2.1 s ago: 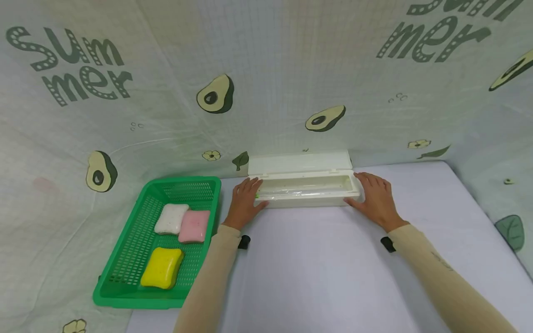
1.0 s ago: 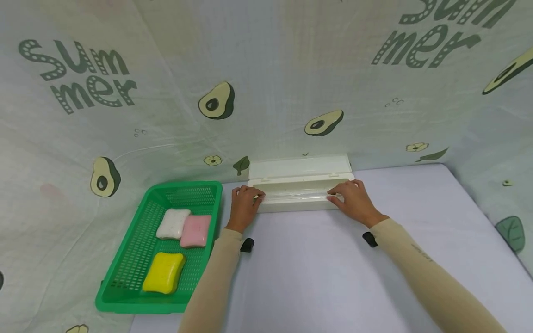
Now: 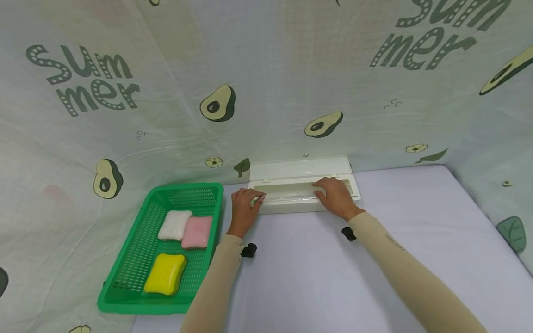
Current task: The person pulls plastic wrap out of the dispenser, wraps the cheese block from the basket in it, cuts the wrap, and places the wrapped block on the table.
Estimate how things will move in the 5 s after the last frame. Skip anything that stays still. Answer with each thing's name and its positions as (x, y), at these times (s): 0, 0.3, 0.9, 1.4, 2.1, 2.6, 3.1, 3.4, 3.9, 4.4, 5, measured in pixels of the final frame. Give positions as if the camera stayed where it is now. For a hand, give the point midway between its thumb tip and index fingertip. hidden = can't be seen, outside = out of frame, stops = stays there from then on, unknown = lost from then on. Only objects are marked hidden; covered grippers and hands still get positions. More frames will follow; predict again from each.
left hand: (266, 197) (266, 196) (264, 196) (263, 196) (257, 194) (258, 195) (257, 196) (259, 196) (259, 198) (255, 199) (252, 199)
right hand: (316, 190) (318, 191) (323, 193) (331, 190) (333, 197) (340, 196) (343, 198) (345, 198) (340, 201) (344, 197) (349, 201)

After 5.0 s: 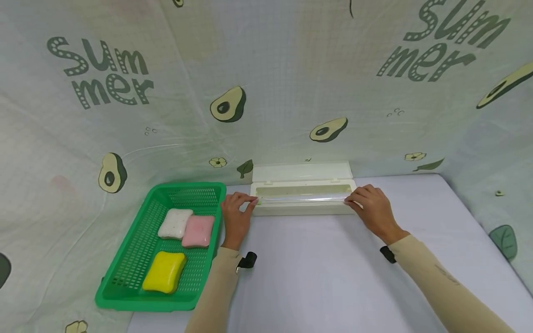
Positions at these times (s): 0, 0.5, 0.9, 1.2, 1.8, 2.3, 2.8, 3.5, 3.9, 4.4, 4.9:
clear plastic wrap: (301, 198) (302, 197) (301, 196) (301, 195) (301, 194) (303, 193) (304, 192) (304, 191) (305, 190) stops
left hand: (257, 200) (255, 197) (254, 193) (253, 193) (251, 190) (250, 188) (248, 187) (246, 186) (246, 184) (243, 182) (247, 178)
right hand: (351, 204) (352, 200) (353, 198) (355, 197) (357, 194) (360, 192) (363, 190) (367, 188) (369, 186) (371, 181) (370, 187)

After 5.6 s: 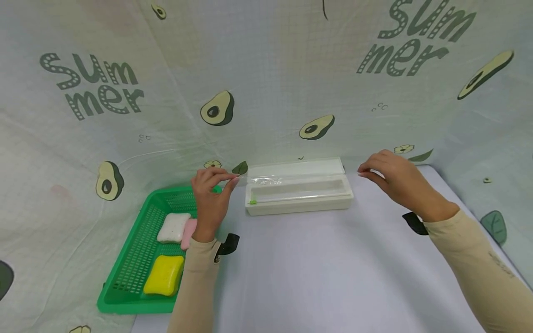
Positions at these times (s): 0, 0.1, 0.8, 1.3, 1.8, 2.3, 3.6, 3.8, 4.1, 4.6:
clear plastic wrap: (299, 184) (299, 183) (297, 183) (297, 182) (297, 179) (297, 176) (295, 167) (296, 166) (295, 165) (296, 180)
left hand: (237, 177) (236, 178) (232, 180) (230, 177) (227, 173) (226, 167) (215, 151) (213, 148) (211, 148) (212, 174)
right hand: (366, 177) (367, 175) (367, 168) (370, 165) (373, 161) (374, 155) (382, 134) (384, 131) (387, 129) (389, 159)

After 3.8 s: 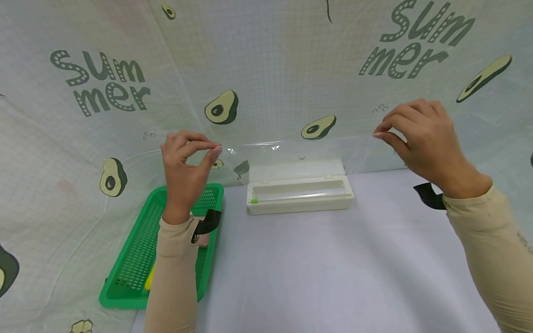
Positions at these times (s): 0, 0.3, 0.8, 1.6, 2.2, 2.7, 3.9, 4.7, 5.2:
clear plastic wrap: (299, 164) (298, 163) (300, 177) (303, 226) (306, 254) (306, 261) stops
left hand: (219, 146) (217, 145) (218, 170) (237, 253) (257, 303) (259, 325) (244, 276) (202, 234) (205, 229)
right hand: (385, 131) (388, 129) (390, 158) (379, 248) (371, 305) (368, 320) (360, 306) stops

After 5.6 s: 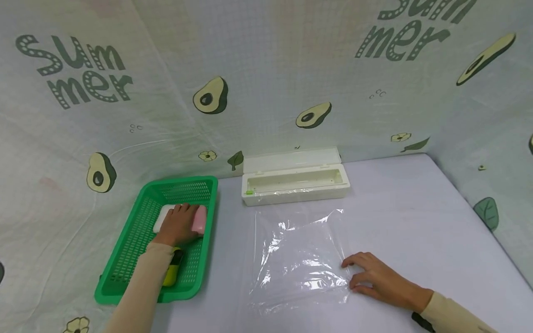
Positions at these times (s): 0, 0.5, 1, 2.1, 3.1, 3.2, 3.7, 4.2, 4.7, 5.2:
clear plastic wrap: (300, 253) (299, 254) (299, 254) (300, 253) (301, 253) (300, 253) (300, 253) (300, 248) (300, 239) (300, 237)
pink cheese block: (194, 220) (185, 211) (203, 204) (300, 253) stops
left hand: (197, 220) (180, 212) (200, 205) (301, 256) (287, 273) (279, 283) (267, 309) (264, 293) (263, 273) (267, 271)
right hand: (355, 298) (355, 299) (355, 300) (356, 300) (355, 302) (355, 302) (355, 302) (354, 291) (350, 261) (349, 253)

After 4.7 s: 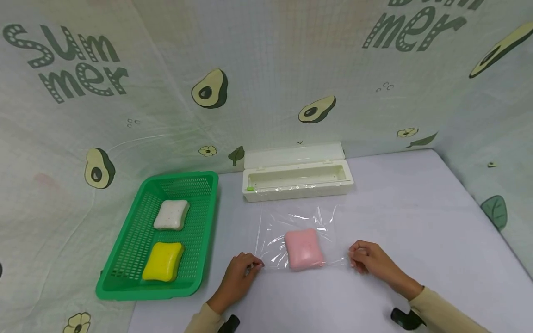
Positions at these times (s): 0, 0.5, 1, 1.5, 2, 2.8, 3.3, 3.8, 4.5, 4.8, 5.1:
clear plastic wrap: (301, 237) (302, 235) (302, 234) (301, 234) (302, 233) (303, 224) (302, 218) (300, 215) (299, 210) stops
pink cheese block: (304, 250) (304, 250) (303, 248) (302, 248) (302, 247) (303, 235) (300, 224) (299, 217) (298, 212) stops
left hand: (263, 271) (268, 269) (290, 271) (299, 270) (301, 266) (298, 241) (295, 222) (297, 224) (297, 216) stops
right hand: (353, 260) (352, 252) (316, 263) (313, 257) (315, 267) (313, 234) (308, 230) (307, 218) (306, 214) stops

